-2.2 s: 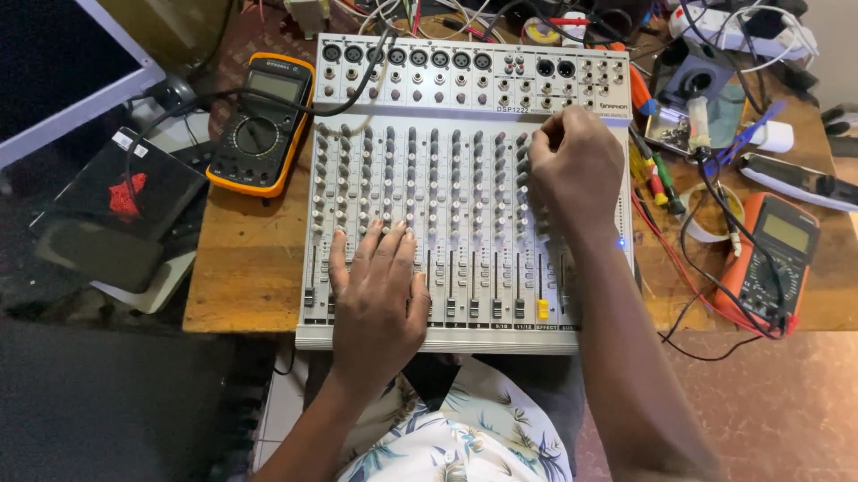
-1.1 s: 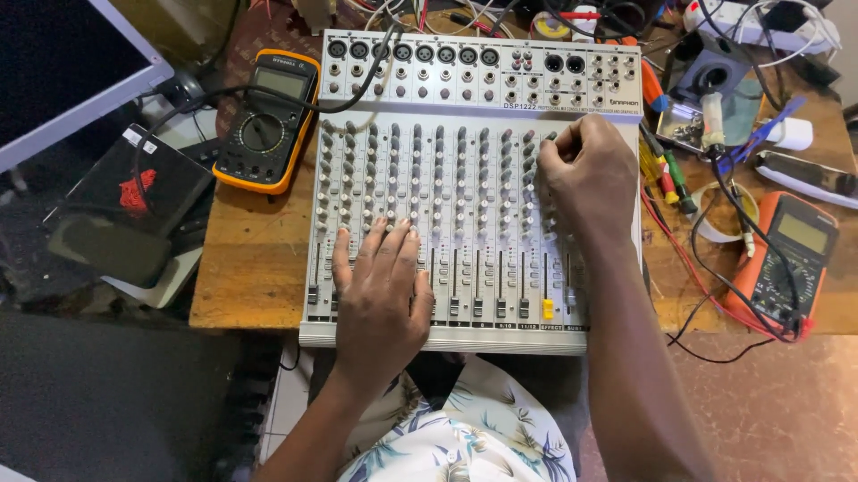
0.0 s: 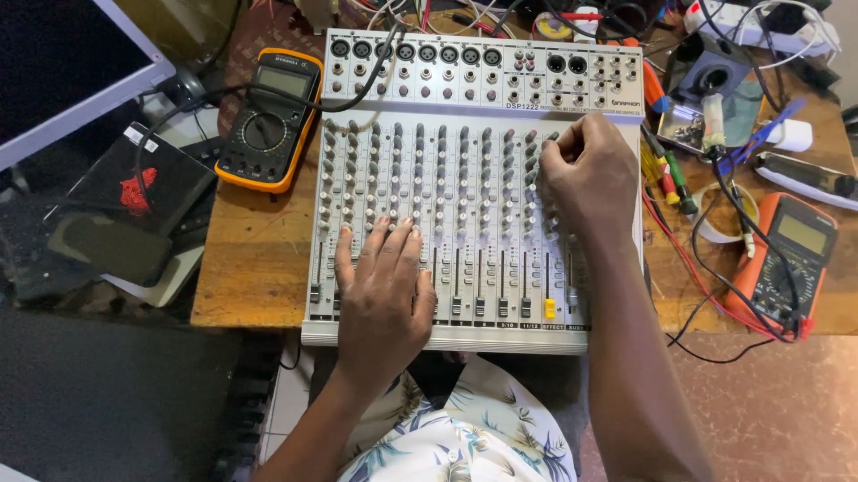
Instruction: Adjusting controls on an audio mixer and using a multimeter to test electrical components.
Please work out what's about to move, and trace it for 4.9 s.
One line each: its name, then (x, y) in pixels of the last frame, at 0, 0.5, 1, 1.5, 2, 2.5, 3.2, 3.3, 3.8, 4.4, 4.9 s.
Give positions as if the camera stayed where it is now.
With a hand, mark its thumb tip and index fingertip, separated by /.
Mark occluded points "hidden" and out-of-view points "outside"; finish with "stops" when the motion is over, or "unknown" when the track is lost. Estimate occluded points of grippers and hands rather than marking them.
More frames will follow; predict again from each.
left hand: (421, 274)/(422, 238) (421, 274)/(422, 240) (421, 275)/(422, 238) (421, 273)/(421, 239) (409, 271)/(417, 247) (412, 271)/(429, 262) (507, 117)/(515, 107) (531, 125)/(529, 119) (562, 126)/(555, 139) (556, 132)/(553, 132) (560, 128)/(556, 131)
right hand: (551, 149)/(565, 152) (551, 148)/(564, 153) (550, 149)/(563, 152) (558, 166)/(564, 152) (613, 264)/(582, 247) (617, 264)/(585, 251) (618, 263)/(586, 250) (618, 261)/(590, 248) (618, 260)/(588, 245) (619, 251)/(584, 241) (614, 263)/(582, 245)

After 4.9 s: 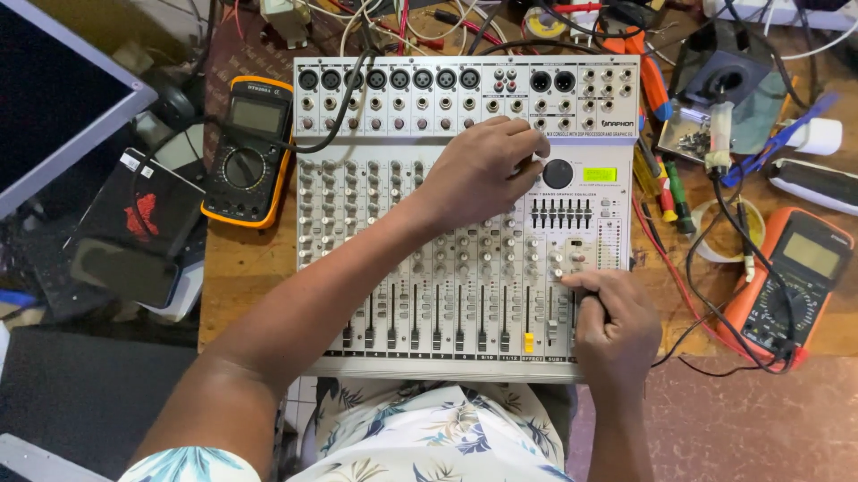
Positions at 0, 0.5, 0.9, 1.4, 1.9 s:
left hand: (543, 164)/(539, 165) (539, 167)/(537, 168) (497, 140)/(512, 143) (538, 159)/(525, 168) (542, 162)/(530, 170)

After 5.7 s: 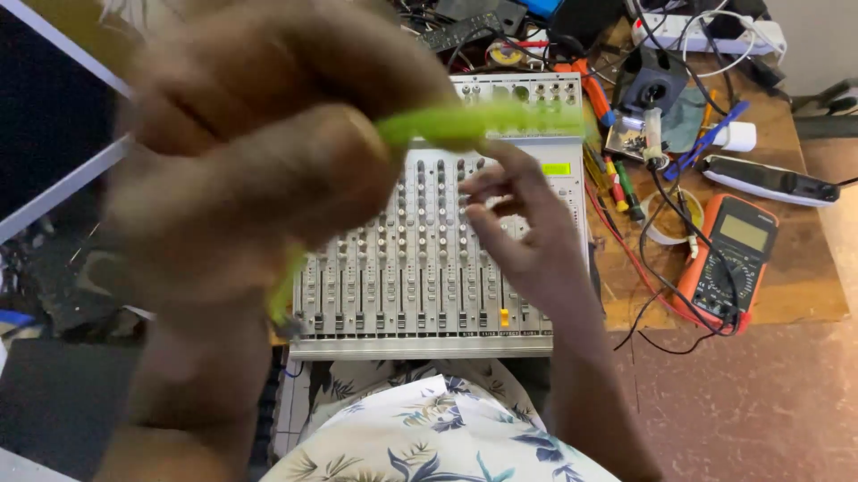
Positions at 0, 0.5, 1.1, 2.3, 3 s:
green and red XLR-to-RCA cable: (422, 127) (619, 277) (419, 292) (450, 251) (445, 252)
left hand: (437, 241)/(499, 209) (469, 278)/(496, 283) (250, 136)/(257, 111) (427, 287)/(452, 261) (443, 296)/(466, 270)
right hand: (466, 217)/(468, 183) (573, 242)/(555, 225) (558, 387)/(527, 355) (752, 280)/(757, 298) (721, 295)/(731, 303)

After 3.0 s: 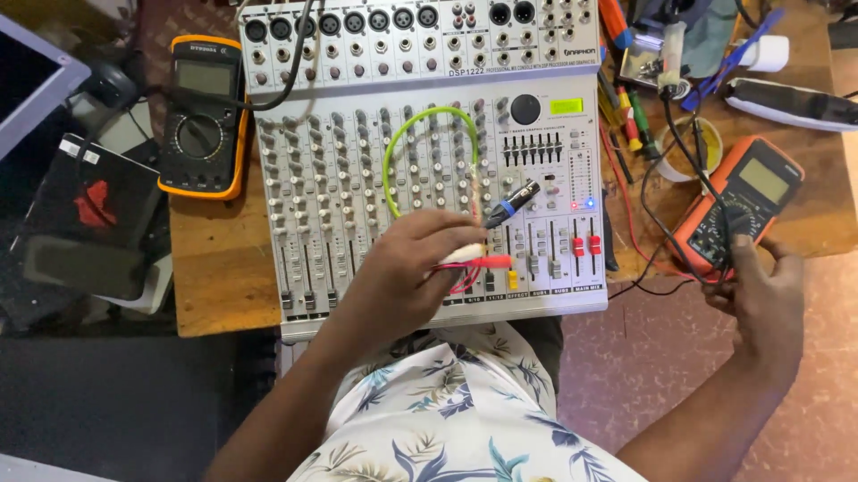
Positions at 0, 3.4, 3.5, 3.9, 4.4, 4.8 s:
red-orange digital multimeter: (740, 209) hidden hidden (623, 235) (530, 68) (545, 70)
green and red XLR-to-RCA cable: (456, 214) (528, 130) (521, 162) (476, 245) (341, 260) (409, 257)
left hand: (456, 263)/(482, 233) outside outside (260, 260)/(296, 301) outside (380, 231)/(413, 263)

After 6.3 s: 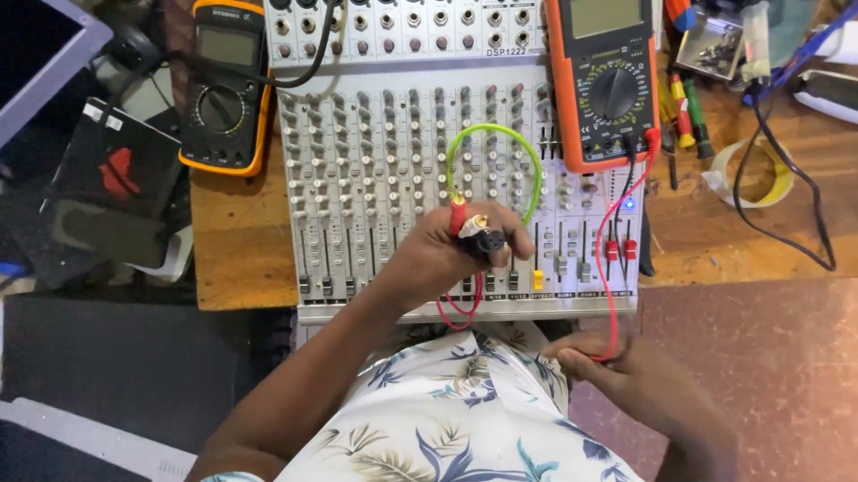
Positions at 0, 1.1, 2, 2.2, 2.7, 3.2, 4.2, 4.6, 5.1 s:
red-orange digital multimeter: (603, 76) (603, 76) (603, 76) (608, 48) (604, 49) (602, 45) (600, 59) stops
green and red XLR-to-RCA cable: (480, 228) (445, 209) (467, 202) (481, 199) (508, 174) (523, 170) (507, 184) (488, 193) (484, 203)
red multimeter probe with lead: hidden (653, 231) (495, 151) (509, 134) (553, 112) (563, 117) (563, 154) (632, 167) (612, 205)
black multimeter probe with lead: hidden hidden (510, 148) (526, 128) hidden hidden hidden (619, 191) hidden
left hand: (504, 263)/(499, 264) (460, 220)/(466, 207) (499, 180)/(511, 154) (517, 172)/(522, 139) (537, 159)/(553, 121) (541, 180)/(565, 124) (549, 200)/(561, 145) (514, 200)/(533, 155) (495, 215)/(536, 202)
right hand: (560, 354)/(540, 364) (683, 241)/(652, 206) (601, 164)/(584, 148) (603, 86)/(638, 76) (605, 88)/(623, 81) (620, 74)/(624, 91) (561, 185)/(558, 149) (649, 162)/(636, 153) (616, 229)/(623, 199)

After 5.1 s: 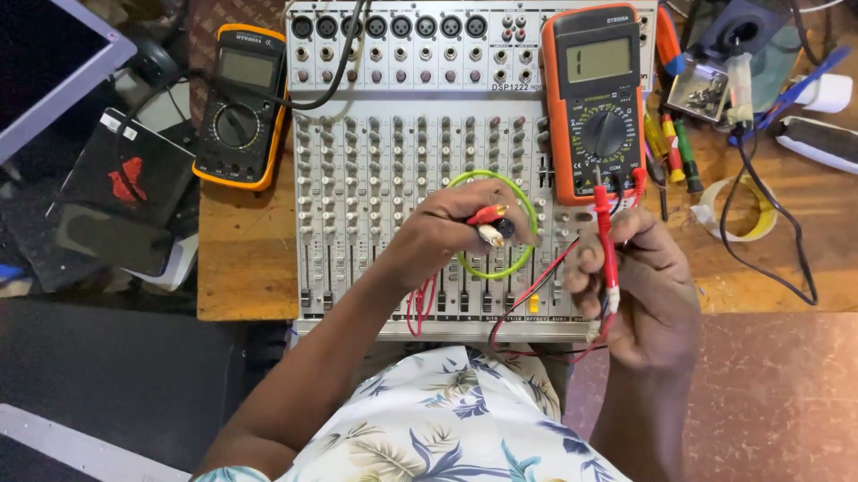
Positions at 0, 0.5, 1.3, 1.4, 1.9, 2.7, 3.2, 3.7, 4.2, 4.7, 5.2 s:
green and red XLR-to-RCA cable: (485, 230) (484, 230) (485, 223) (488, 224) (494, 219) (500, 217) (494, 213) (497, 212) (482, 210) stops
red multimeter probe with lead: (605, 238) (579, 245) (553, 229) (570, 226) (574, 201) (598, 187) (544, 256) (518, 263) (486, 253) (481, 255) (480, 246)
black multimeter probe with lead: hidden hidden hidden hidden hidden hidden (568, 229) (553, 228) (555, 243) (556, 240) (547, 237)
left hand: (495, 242)/(534, 232) (488, 243)/(530, 228) (504, 233)/(532, 213) (503, 224)/(553, 192) (507, 202)/(541, 175) (519, 208)/(536, 183) (509, 200)/(530, 194) (519, 215)/(532, 199) (505, 213)/(503, 199) (511, 225)/(510, 210) (506, 212)/(504, 200)
right hand: (608, 261)/(615, 233) (577, 245)/(568, 232) (560, 247)/(565, 210) (593, 250)/(594, 217) (550, 238)/(536, 210) (578, 188)/(560, 179) (547, 240)/(543, 194) (533, 225)/(535, 180) (516, 238)/(530, 216) (517, 222)/(526, 213) (520, 228)/(527, 224)

